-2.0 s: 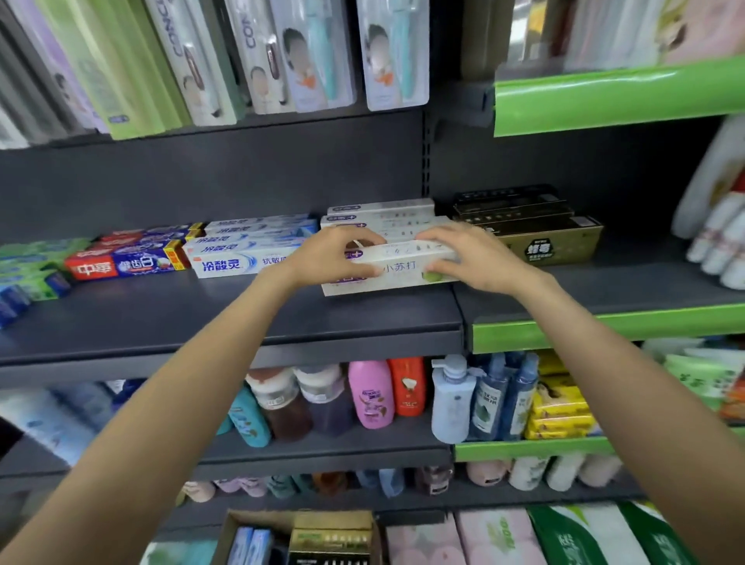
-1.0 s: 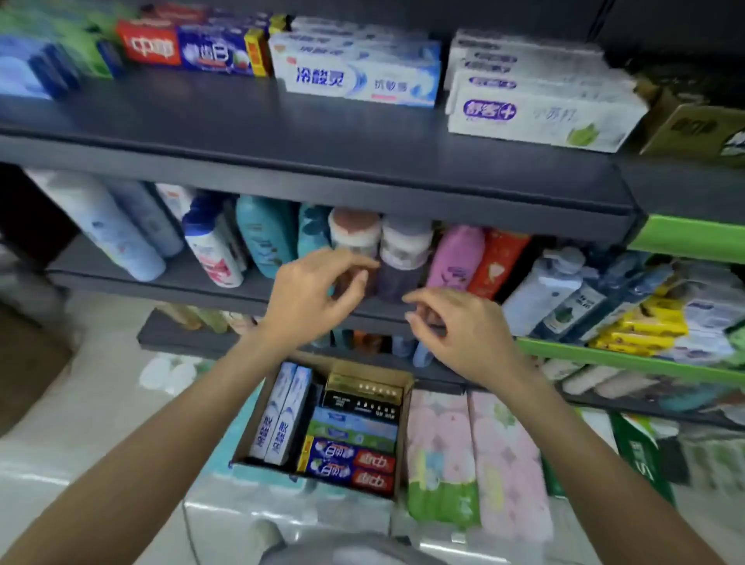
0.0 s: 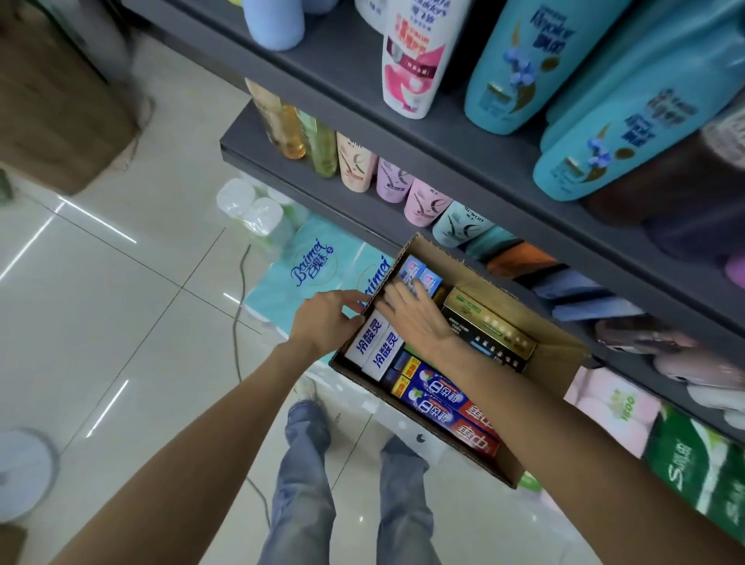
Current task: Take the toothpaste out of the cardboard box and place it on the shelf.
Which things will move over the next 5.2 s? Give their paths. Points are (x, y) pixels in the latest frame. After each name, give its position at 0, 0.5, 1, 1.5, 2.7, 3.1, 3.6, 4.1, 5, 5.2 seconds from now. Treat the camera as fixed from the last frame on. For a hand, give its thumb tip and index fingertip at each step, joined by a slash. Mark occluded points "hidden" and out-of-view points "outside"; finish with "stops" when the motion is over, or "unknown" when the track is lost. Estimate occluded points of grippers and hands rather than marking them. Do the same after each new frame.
white and blue Lengsuanling toothpaste box: (375, 326) (406, 330) (569, 382) outside hidden hidden hidden hidden hidden hidden
white and blue Lengsuanling toothpaste box: (390, 340) (411, 356) (570, 365) outside hidden hidden hidden hidden hidden hidden
red and blue Zhonghua toothpaste box: (445, 418) (445, 418) (445, 418) (445, 418) (445, 418) (445, 418) (445, 418) (457, 390) (490, 315) (505, 327)
red and blue Zhonghua toothpaste box: (452, 397) (452, 397) (452, 397) (452, 397) (452, 397) (452, 397) (452, 397) (470, 376) (522, 318) (545, 340)
left hand: (360, 311)/(369, 294) (390, 317)/(380, 288) (553, 305)/(518, 210) outside unknown
right hand: (405, 324)/(386, 305) (441, 364)/(426, 309) (577, 420)/(603, 363) outside unknown

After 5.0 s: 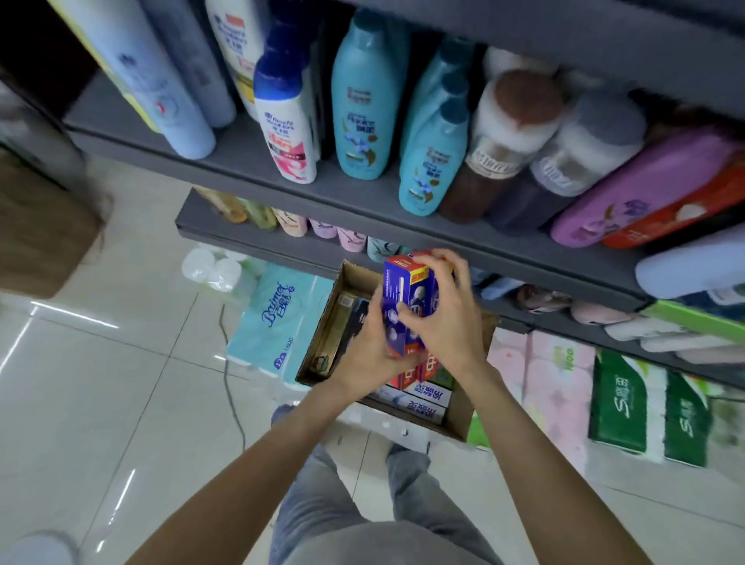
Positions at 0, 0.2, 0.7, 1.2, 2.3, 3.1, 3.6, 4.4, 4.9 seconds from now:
red and blue Zhonghua toothpaste box: (397, 309) (400, 315) (403, 290) (410, 268) outside outside outside outside outside
red and blue Zhonghua toothpaste box: (419, 305) (429, 316) (436, 298) (470, 305) hidden outside outside outside hidden
left hand: (428, 356)/(397, 284) (434, 321)/(398, 267) (453, 298)/(441, 274) (459, 282)/(444, 197) outside outside outside (333, 64)/(358, 56) (327, 316)/(313, 289)
right hand: (398, 306)/(418, 259) (416, 284)/(441, 231) (458, 292)/(442, 246) (522, 321)/(537, 275) unknown

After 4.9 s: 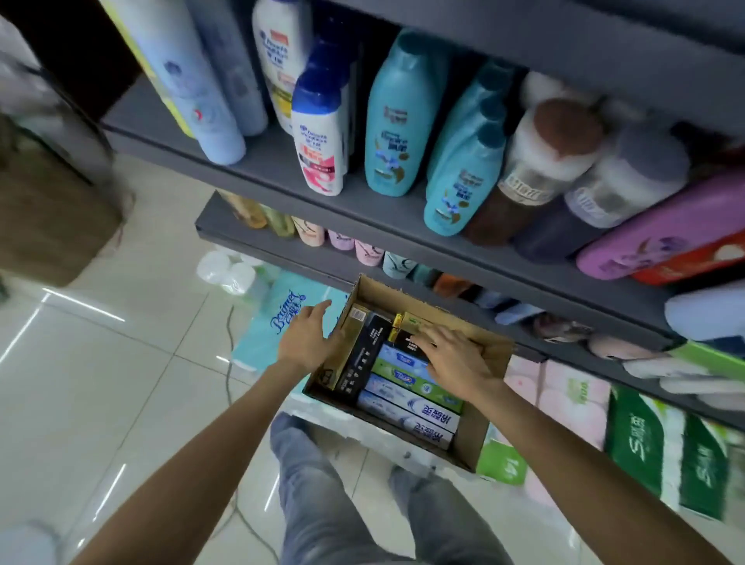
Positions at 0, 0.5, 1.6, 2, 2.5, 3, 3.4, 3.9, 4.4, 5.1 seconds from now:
gold toothpaste box: (419, 326) (419, 326) (412, 328) (450, 339) (480, 387) outside outside outside hidden outside
black toothpaste box: (410, 344) hidden (411, 345) (415, 331) (425, 355) (577, 416) outside outside hidden hidden
left hand: (341, 330)/(328, 301) (327, 344)/(335, 317) (345, 354)/(337, 309) (438, 379)/(395, 292) (466, 379)/(427, 297) (609, 403)/(565, 342) outside outside unknown
right hand: (438, 372)/(419, 343) (408, 367)/(396, 331) (416, 362)/(405, 328) (414, 337)/(448, 289) (441, 360)/(488, 294) (708, 481)/(738, 434) outside unknown

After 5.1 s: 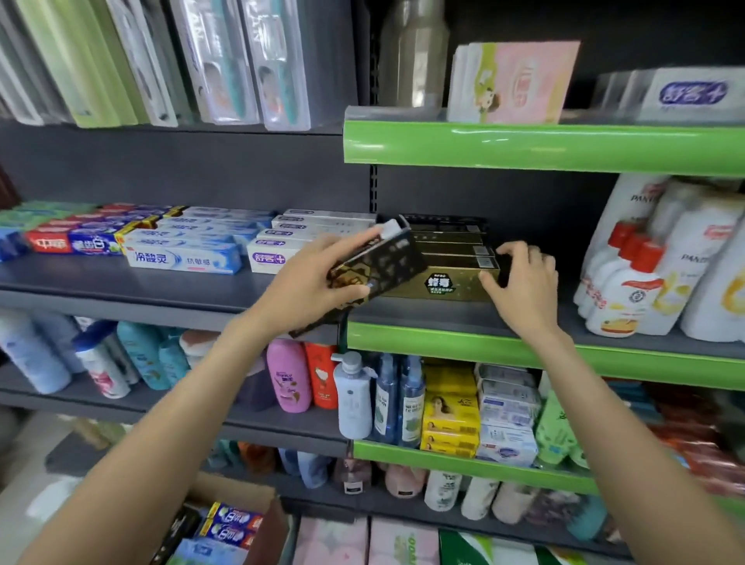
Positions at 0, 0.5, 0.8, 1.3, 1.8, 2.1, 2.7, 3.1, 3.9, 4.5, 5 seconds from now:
gold toothpaste box: (442, 283) (431, 255) stops
black toothpaste box: (367, 274) (453, 291) (414, 291) stops
black toothpaste box: (177, 536) (177, 536) (177, 536) (177, 536) (177, 536) (177, 536) (164, 548) (166, 543) (146, 488) (238, 448) (418, 279)
gold toothpaste box: (131, 544) (131, 544) (131, 544) (131, 544) (131, 544) (131, 544) (146, 536) (144, 531) (101, 484) (153, 428) (244, 314)
left hand: (370, 286)/(377, 219) (447, 296)/(452, 267) (319, 317)/(326, 319) (68, 525)/(72, 506) (105, 523)/(115, 516) (110, 528)/(116, 521) (109, 528)/(112, 523) (109, 527)/(112, 521) (104, 488)/(143, 457) (152, 440)/(165, 406) (236, 309)/(245, 295)
right hand: (485, 273)/(504, 252) (499, 299)/(493, 270) (400, 330)/(380, 325) (205, 521)/(190, 510) (153, 559)/(137, 534) (155, 557)/(135, 535) (176, 550)/(155, 536) (174, 538)/(139, 540) (140, 472)/(161, 450) (192, 439)/(242, 402) (405, 302)/(410, 246)

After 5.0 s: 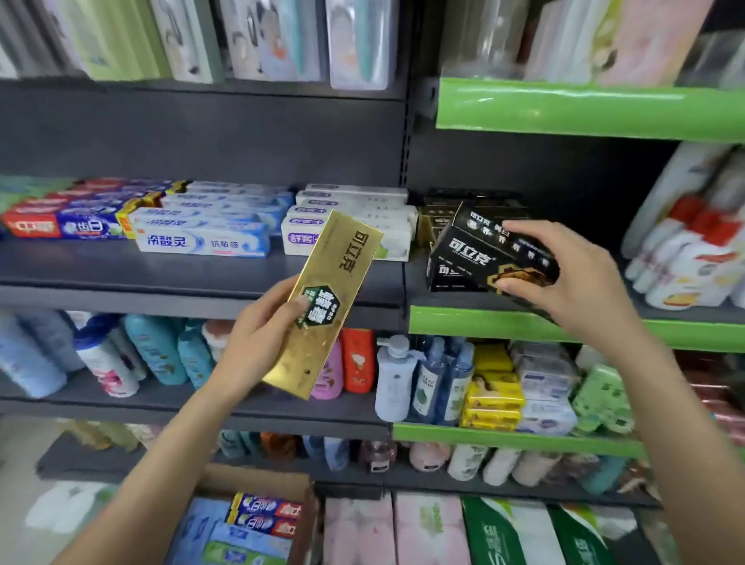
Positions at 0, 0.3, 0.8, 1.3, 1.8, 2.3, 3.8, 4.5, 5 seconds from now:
black toothpaste box: (495, 259) (489, 269) (483, 283) (483, 283) (483, 283) hidden hidden hidden hidden
gold toothpaste box: (324, 304) (376, 283) (476, 245) (483, 208) (488, 197) hidden hidden hidden hidden
green Crest toothpaste box: (242, 556) (242, 556) (242, 556) (242, 556) (242, 556) (242, 556) (135, 525) (69, 513) (1, 457)
light blue Crest toothpaste box: (250, 539) (250, 539) (250, 539) (250, 539) (250, 539) (250, 539) (151, 495) (194, 471) (147, 428)
left hand: (306, 298)/(320, 282) (366, 277)/(375, 264) (470, 257)/(443, 248) (455, 286)/(464, 258) (448, 279)/(451, 258) (174, 448)/(181, 426) (124, 494)/(136, 478) (55, 466)/(100, 477) (31, 431)/(28, 411)
right hand: (496, 284)/(502, 223) (489, 293)/(475, 243) (488, 294)/(499, 232) (533, 217)/(491, 201) (472, 234)/(461, 212) (254, 449)/(253, 448) (99, 537)/(148, 459) (181, 475)/(187, 459) (109, 431)/(138, 389)

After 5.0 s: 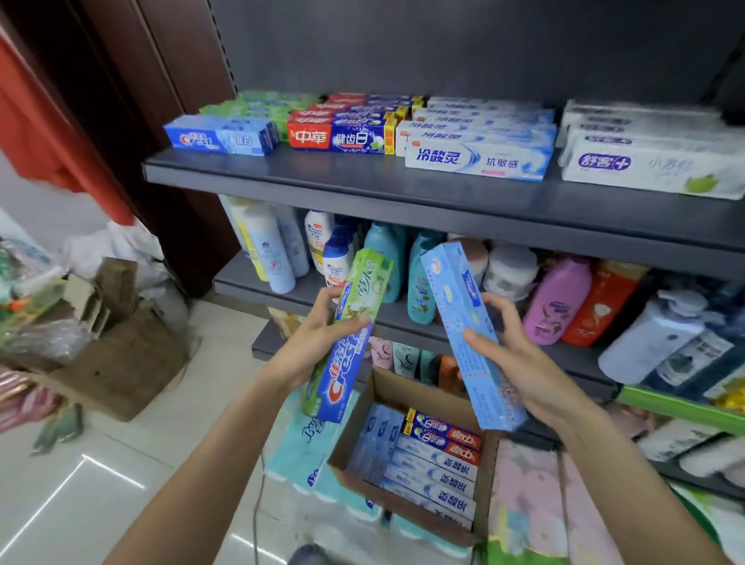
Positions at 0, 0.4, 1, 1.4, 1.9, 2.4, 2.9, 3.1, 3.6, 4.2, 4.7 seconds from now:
green Crest toothpaste box: (347, 335) (275, 163) (216, 141) (183, 134) (192, 139) (65, 67) (104, 106) (109, 109) (148, 83) (204, 95) (219, 107)
light blue Crest toothpaste box: (473, 337) (434, 215) (318, 156) (281, 140) (256, 102) (203, 111) (238, 92) (266, 120) (191, 140) (191, 143) (191, 150)
left hand: (369, 319)/(358, 302) (305, 176)/(308, 135) (240, 159)/(262, 133) (213, 152)/(231, 126) (221, 159)/(231, 130) (110, 95)/(108, 58) (144, 127)/(155, 96) (147, 128)/(158, 100) (187, 106)/(190, 70) (230, 110)/(245, 84) (238, 108)/(255, 96)
right hand: (461, 332)/(468, 298) (435, 202)/(430, 174) (295, 154)/(316, 126) (277, 129)/(274, 104) (252, 104)/(258, 79) (211, 118)/(209, 94) (209, 76)/(256, 82) (249, 95)/(295, 73) (231, 140)/(239, 125) (213, 154)/(230, 117) (216, 159)/(233, 120)

